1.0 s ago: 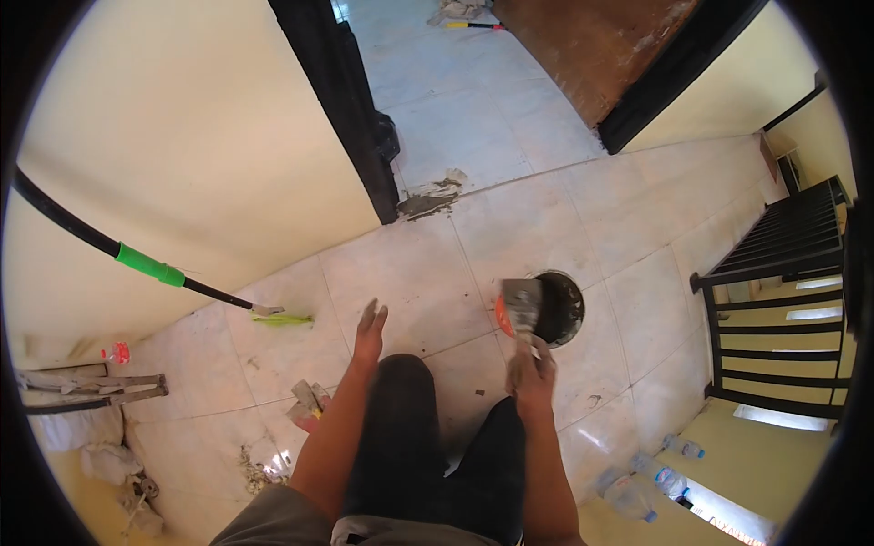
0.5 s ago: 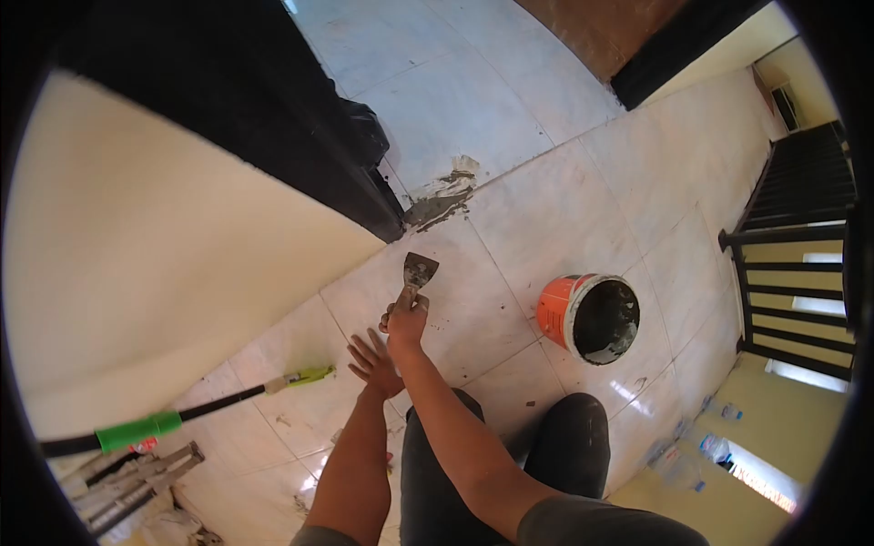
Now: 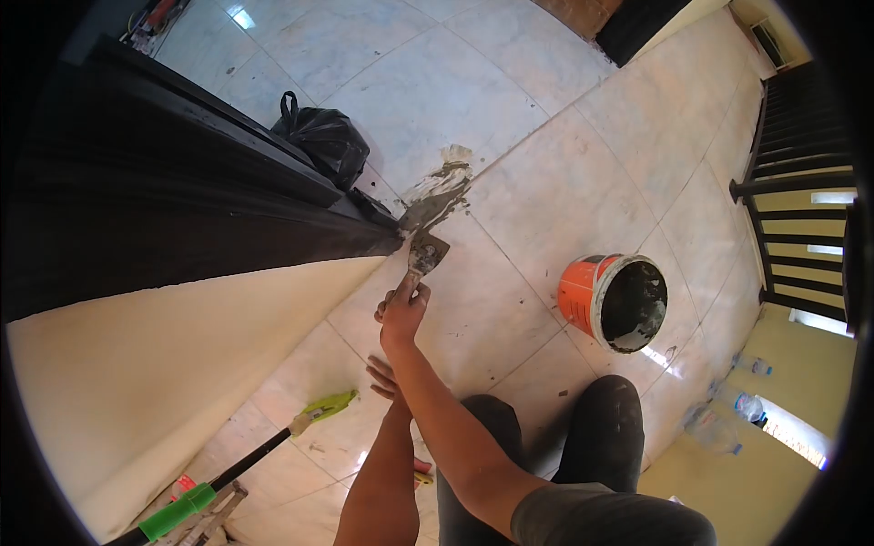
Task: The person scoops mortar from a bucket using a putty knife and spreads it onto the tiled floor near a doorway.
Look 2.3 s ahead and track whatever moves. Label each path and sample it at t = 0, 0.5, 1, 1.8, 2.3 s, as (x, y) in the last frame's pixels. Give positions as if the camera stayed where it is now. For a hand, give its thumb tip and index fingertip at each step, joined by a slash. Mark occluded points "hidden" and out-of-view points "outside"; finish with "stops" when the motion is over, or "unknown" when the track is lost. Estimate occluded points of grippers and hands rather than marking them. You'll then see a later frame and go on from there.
metal putty knife: (423, 261) (437, 244) (445, 244) (464, 238) (441, 246)
left hand: (438, 376)/(390, 351) (422, 367)/(373, 346) (443, 377)/(380, 350) (448, 394)/(382, 349) (445, 393)/(381, 351)
right hand: (408, 275)/(406, 282) (420, 258)/(417, 266) (434, 260)/(430, 266) (451, 263)/(453, 263) (432, 274)/(438, 272)

